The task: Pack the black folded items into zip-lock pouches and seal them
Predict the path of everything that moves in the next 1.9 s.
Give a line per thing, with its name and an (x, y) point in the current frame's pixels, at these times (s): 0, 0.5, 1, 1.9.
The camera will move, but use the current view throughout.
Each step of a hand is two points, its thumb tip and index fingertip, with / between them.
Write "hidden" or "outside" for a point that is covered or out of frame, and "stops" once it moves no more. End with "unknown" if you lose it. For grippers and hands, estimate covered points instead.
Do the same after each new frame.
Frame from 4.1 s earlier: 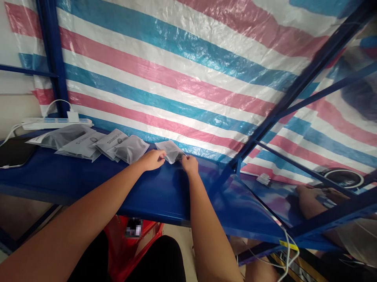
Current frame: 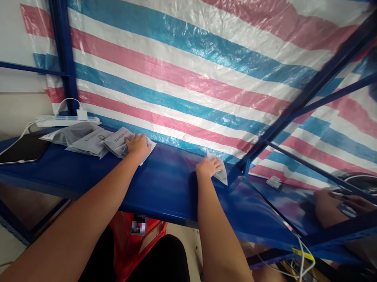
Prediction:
frosted zip-lock pouch: (143, 150) (150, 152) (161, 155) (179, 153)
left hand: (149, 145)/(144, 138) (156, 148)/(154, 142) (167, 154)/(167, 146) (170, 150)/(165, 160)
right hand: (204, 163)/(206, 160) (202, 164)/(206, 162) (177, 156)/(177, 157) (197, 159)/(197, 156)

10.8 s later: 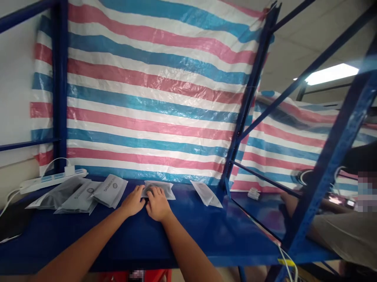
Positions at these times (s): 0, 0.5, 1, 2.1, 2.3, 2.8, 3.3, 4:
frosted zip-lock pouch: (158, 190) (160, 182) (161, 184) (148, 182) (148, 181) (149, 183) (150, 182) (149, 186)
left hand: (143, 197)/(147, 188) (148, 186)/(149, 184) (148, 189)/(149, 189) (133, 181)/(133, 183) (131, 181)/(131, 184) (141, 188)/(142, 188) (142, 185)/(144, 186) (141, 182)/(141, 184)
right hand: (148, 203)/(146, 192) (155, 186)/(153, 183) (154, 188)/(151, 187) (163, 184)/(162, 185) (165, 184)/(164, 185) (162, 188)/(162, 186) (154, 191)/(150, 189) (156, 185)/(158, 184)

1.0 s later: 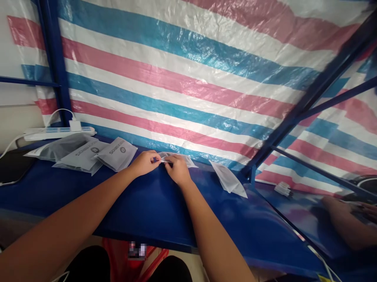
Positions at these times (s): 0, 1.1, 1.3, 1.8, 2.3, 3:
frosted zip-lock pouch: (176, 160) (160, 154) (160, 153) (161, 155) (163, 154) (161, 159)
left hand: (159, 162)/(160, 162) (142, 150)/(142, 152) (141, 150)/(141, 152) (151, 159)/(152, 159) (153, 156)/(155, 158) (152, 153)/(152, 155)
right hand: (166, 163)/(163, 160) (177, 160)/(176, 161) (179, 160)/(178, 161) (175, 164)/(175, 162) (166, 165)/(162, 162) (169, 159)/(171, 159)

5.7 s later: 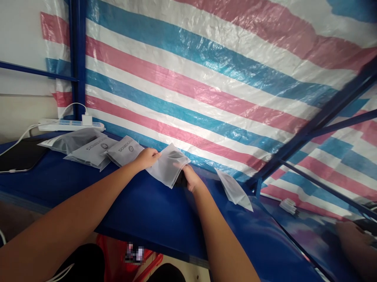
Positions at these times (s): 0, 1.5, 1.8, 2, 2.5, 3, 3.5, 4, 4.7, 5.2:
frosted zip-lock pouch: (168, 164) (148, 181) (150, 180) (152, 179) (160, 173) stops
black folded cloth item: (179, 176) (173, 174) (176, 170) (177, 169) (183, 169) (181, 169) (181, 169) (180, 169) (190, 166) (189, 166)
left hand: (162, 154)/(155, 161) (169, 176)/(173, 172) (169, 171)/(170, 167) (164, 164)/(164, 163) (163, 161)/(163, 161) (168, 171)/(168, 166) (168, 173)/(168, 167) (167, 173)/(167, 167) (169, 175)/(167, 166) (168, 179)/(165, 177)
right hand: (174, 164)/(171, 160) (172, 167)/(166, 171) (177, 162)/(171, 166) (178, 161)/(174, 165) (184, 161)/(182, 164) (183, 160)/(178, 163) (183, 160)/(178, 164) (181, 160)/(177, 164) (195, 159)/(194, 162) (194, 158)/(192, 160)

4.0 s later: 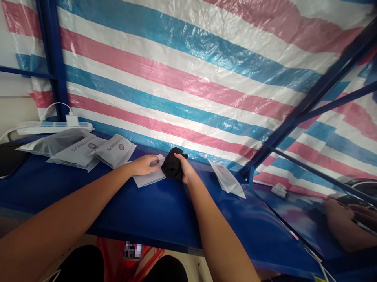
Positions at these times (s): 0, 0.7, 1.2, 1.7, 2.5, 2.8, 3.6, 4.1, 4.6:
frosted zip-lock pouch: (149, 172) (152, 171) (150, 170) (144, 165) (152, 150) (157, 153) (169, 155) (172, 156) (174, 157)
black folded cloth item: (173, 164) (183, 160) (183, 159) (167, 167) (165, 175) (169, 173) (167, 165) (172, 157) (173, 157)
left hand: (160, 168)/(161, 163) (162, 170)/(160, 162) (161, 174)/(158, 173) (161, 157)/(158, 159) (162, 154)/(163, 155) (162, 159)/(166, 160) (157, 164)/(153, 169) (170, 174)/(167, 179) (168, 176)/(164, 181)
right hand: (174, 154)/(170, 159) (187, 152)/(187, 155) (186, 152)/(185, 154) (166, 162)/(165, 156) (160, 171)/(158, 161) (164, 162)/(162, 159) (172, 158)/(171, 157) (172, 155)/(174, 153) (174, 150)/(173, 150)

